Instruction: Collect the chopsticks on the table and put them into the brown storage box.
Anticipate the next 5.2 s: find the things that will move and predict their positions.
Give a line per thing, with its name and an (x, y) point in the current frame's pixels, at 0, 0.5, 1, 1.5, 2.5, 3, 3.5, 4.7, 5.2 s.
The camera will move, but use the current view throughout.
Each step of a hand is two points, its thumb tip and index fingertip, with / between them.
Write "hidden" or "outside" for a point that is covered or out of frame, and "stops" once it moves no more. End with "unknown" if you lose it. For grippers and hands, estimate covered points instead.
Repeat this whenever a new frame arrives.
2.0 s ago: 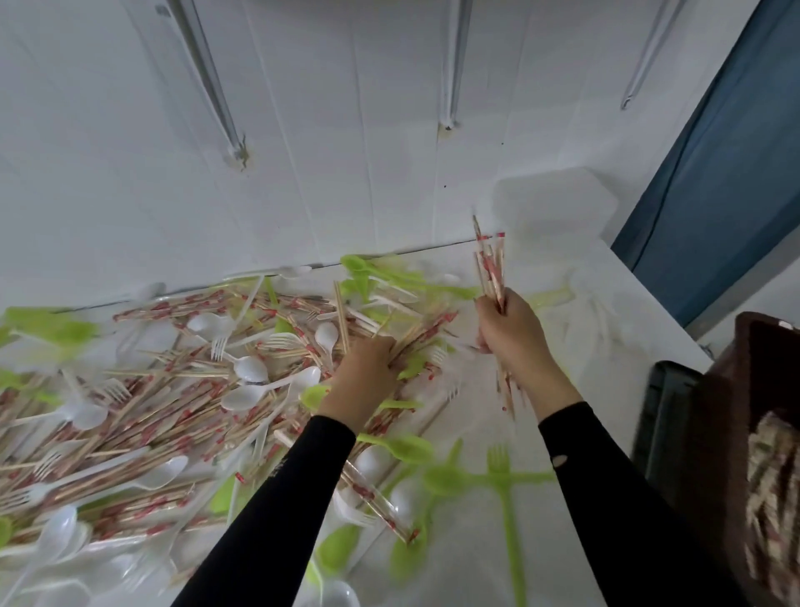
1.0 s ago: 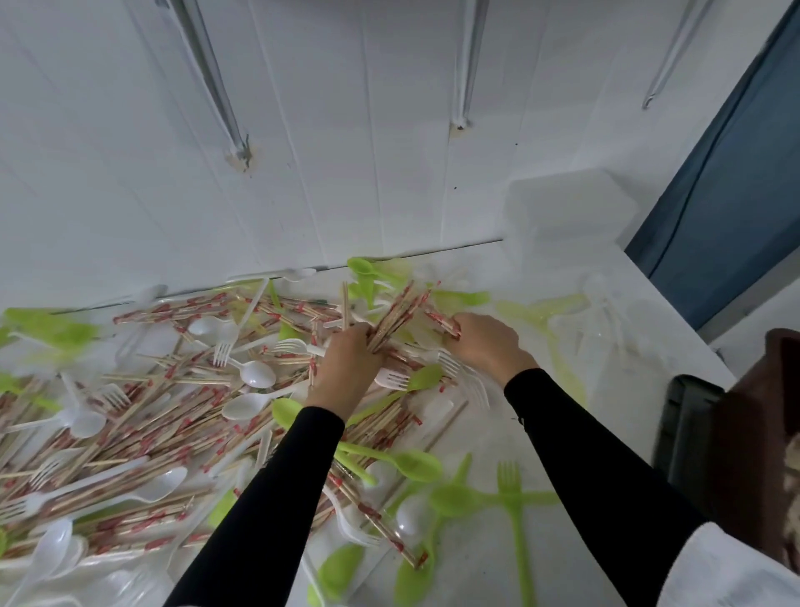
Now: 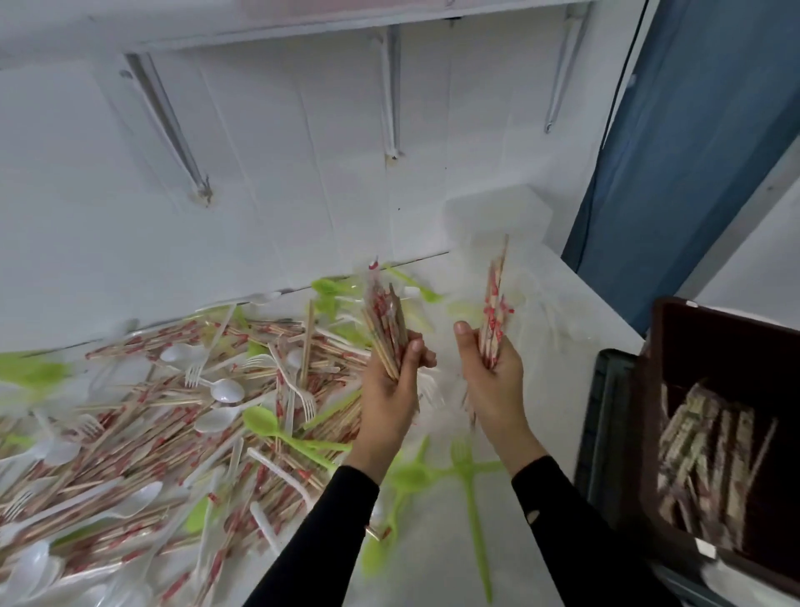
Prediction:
bundle of wrapped chopsticks: (390, 338) (399, 300) (679, 303) (729, 396) (720, 467) hidden hidden hidden hidden
bundle of wrapped chopsticks: (490, 332) (510, 310) outside outside (780, 491) hidden hidden hidden hidden
bundle of wrapped chopsticks: hidden hidden hidden hidden hidden hidden hidden (398, 440) (442, 347)
left hand: (417, 339)/(425, 348) (423, 306)/(438, 292) (717, 304)/(751, 304) (772, 421)/(778, 412) (678, 360)/(732, 373) (249, 476)/(277, 457) (285, 553)/(296, 527) (301, 500)/(296, 491) (309, 470)/(303, 471)
right hand: (457, 323)/(464, 338) (483, 283)/(464, 290) outside outside outside (357, 440)/(340, 434) (306, 487)/(294, 468) (372, 463)/(370, 450) (418, 337)/(412, 338)

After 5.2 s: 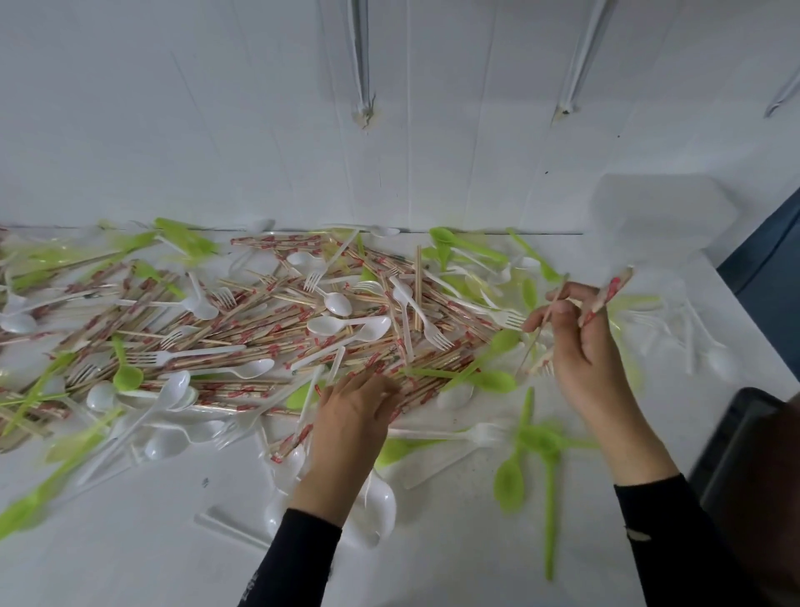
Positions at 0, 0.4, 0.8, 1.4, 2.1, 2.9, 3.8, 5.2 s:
bundle of wrapped chopsticks: hidden (328, 339) (327, 322) (403, 345) (416, 333) (374, 329) (391, 341) (361, 288)
bundle of wrapped chopsticks: (582, 319) (497, 331) (436, 355) (489, 391) (444, 413) (510, 288) (471, 313) (505, 297)
left hand: (402, 395)/(396, 394) (323, 322)/(321, 317) (336, 350)/(348, 340) (425, 385)/(413, 365) (402, 350)/(410, 343) (397, 338)/(396, 336) (387, 347)/(375, 352) (389, 283)/(398, 303)
right hand: (558, 301)/(551, 301) (457, 315)/(468, 324) (432, 354)/(427, 347) (488, 403)/(485, 392) (437, 428)/(433, 416) (489, 282)/(479, 274) (463, 315)/(476, 315) (484, 294)/(475, 288)

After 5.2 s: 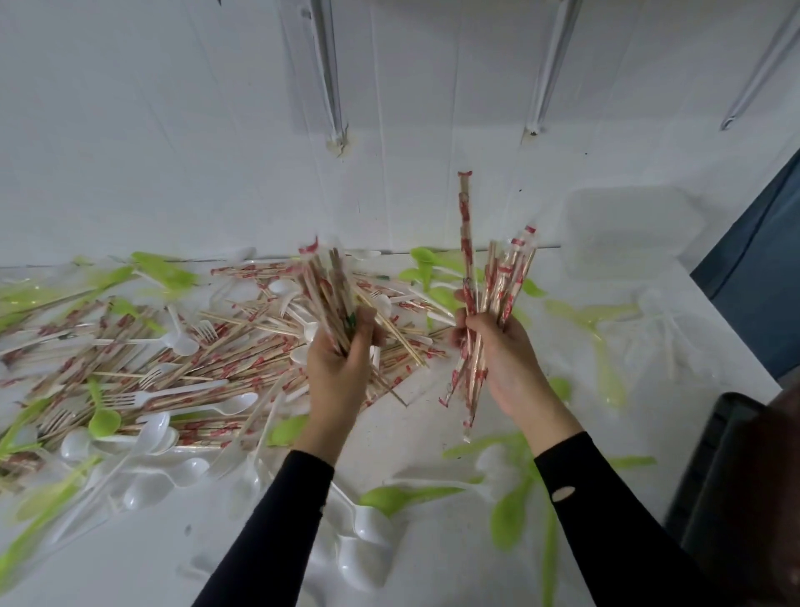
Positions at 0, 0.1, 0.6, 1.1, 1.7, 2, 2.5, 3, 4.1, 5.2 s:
bundle of wrapped chopsticks: (340, 319) (356, 340) (325, 316) (330, 320) (338, 305) (349, 308) (385, 354) (365, 313) (426, 382) outside
bundle of wrapped chopsticks: (485, 319) (488, 322) (423, 313) (433, 327) (492, 352) (488, 365) (502, 351) (519, 311) (527, 343) outside
left hand: (368, 313)/(379, 331) (384, 334)/(394, 348) (359, 313)/(363, 340) (354, 329)/(338, 337) (352, 313)/(350, 325) (380, 308)/(376, 325) (416, 363)/(401, 363) (397, 313)/(394, 318) (458, 396)/(451, 386) outside
right hand: (464, 317)/(455, 312) (459, 316)/(461, 330) (418, 319)/(415, 319) (430, 337)/(445, 347) (454, 341)/(454, 357) (444, 329)/(418, 327) (467, 332)/(462, 342) (492, 303)/(491, 286) (497, 330)/(490, 349) outside

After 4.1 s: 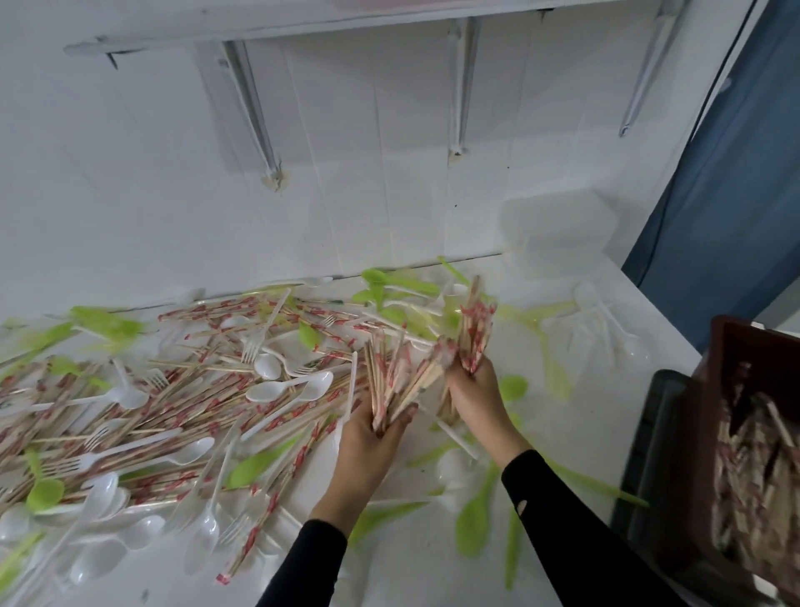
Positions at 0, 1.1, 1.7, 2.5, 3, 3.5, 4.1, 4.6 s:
bundle of wrapped chopsticks: (388, 400) (788, 405) (720, 410) (696, 448) (696, 448) hidden hidden hidden
bundle of wrapped chopsticks: (468, 350) outside outside outside outside hidden hidden hidden
left hand: (413, 410)/(406, 401) outside (794, 480)/(786, 422) (777, 412)/outside (432, 366)/(452, 354) (189, 502)/(212, 478) (206, 485)/(222, 474) (313, 421)/(322, 410)
right hand: (440, 341)/(437, 361) outside outside outside (504, 384)/(483, 363) (286, 477)/(270, 472) (279, 492)/(286, 480) (335, 446)/(330, 438)

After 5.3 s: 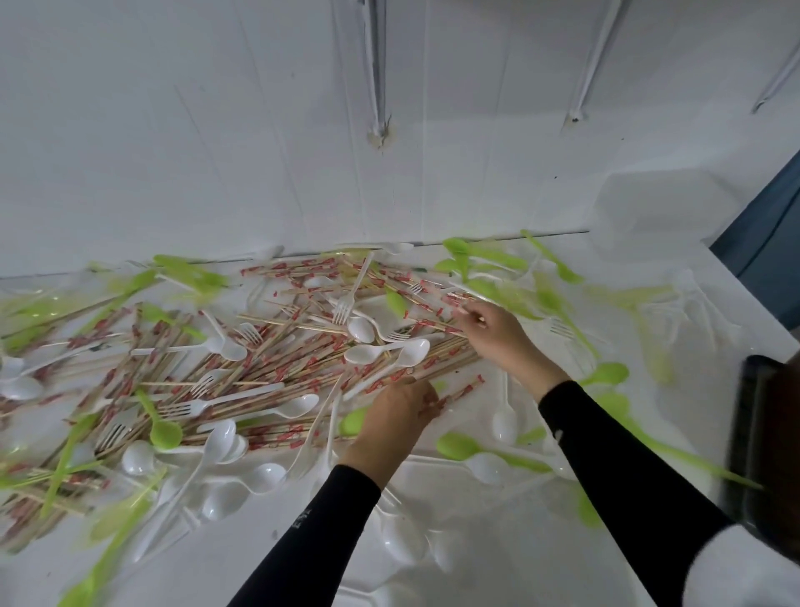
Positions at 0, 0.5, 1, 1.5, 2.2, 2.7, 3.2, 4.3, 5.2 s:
bundle of wrapped chopsticks: hidden hidden (442, 351) (443, 352) (413, 358) (380, 306) (230, 318) (284, 432) (290, 430)
bundle of wrapped chopsticks: (462, 309) (485, 315) (484, 341) (561, 277) (552, 319) (482, 324) (366, 364) (379, 382) (391, 382)
left hand: (436, 404)/(433, 395) (434, 372)/(424, 379) (459, 370)/(445, 344) (447, 354)/(441, 342) (402, 366)/(417, 350) (393, 317)/(396, 313) (259, 312)/(262, 345) (302, 430)/(292, 411) (289, 436)/(291, 423)
right hand: (464, 313)/(459, 325) (483, 322)/(483, 326) (477, 349)/(482, 345) (550, 285)/(544, 283) (543, 305)/(526, 301) (476, 310)/(470, 305) (362, 370)/(359, 361) (383, 387)/(369, 373) (404, 375)/(387, 366)

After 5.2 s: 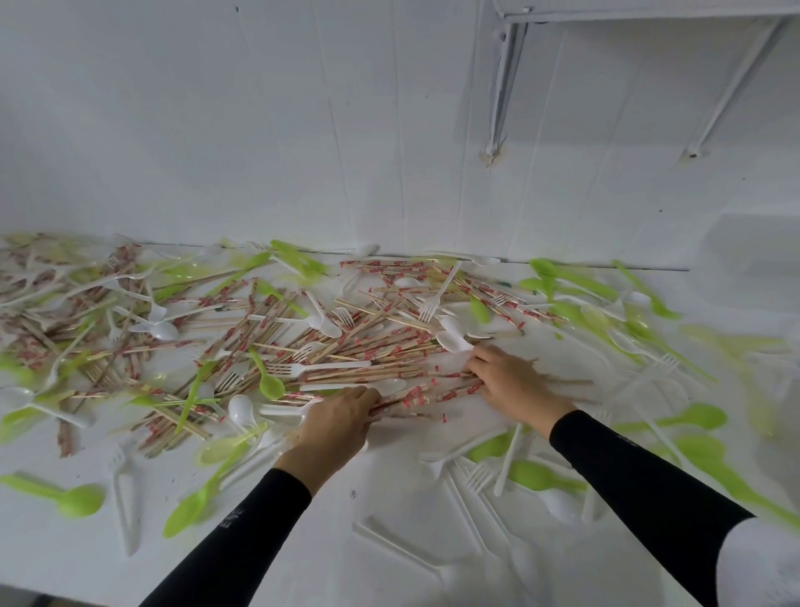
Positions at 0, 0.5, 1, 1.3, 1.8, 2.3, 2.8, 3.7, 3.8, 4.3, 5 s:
bundle of wrapped chopsticks: (375, 405) (378, 314) (344, 315) (374, 332) (324, 302) (349, 358) (274, 369) (329, 364) (327, 368) (404, 363) outside
bundle of wrapped chopsticks: (469, 382) (501, 289) (482, 361) (497, 376) (491, 387) (431, 282) (378, 352) (409, 348) (413, 341) (528, 278) outside
left hand: (374, 411)/(376, 399) (387, 325)/(375, 332) (367, 312)/(365, 313) (398, 331)/(398, 330) (337, 282)/(347, 277) (381, 356)/(390, 350) (287, 344)/(305, 355) (344, 341)/(354, 354) (341, 344)/(353, 357) (420, 347)/(431, 338) outside
right hand: (483, 378)/(466, 367) (487, 293)/(484, 281) (451, 354)/(452, 388) (484, 384)/(495, 374) (492, 383)/(491, 373) (421, 303)/(418, 293) (382, 370)/(371, 351) (427, 355)/(412, 348) (428, 347)/(422, 336) (517, 255)/(497, 270) outside

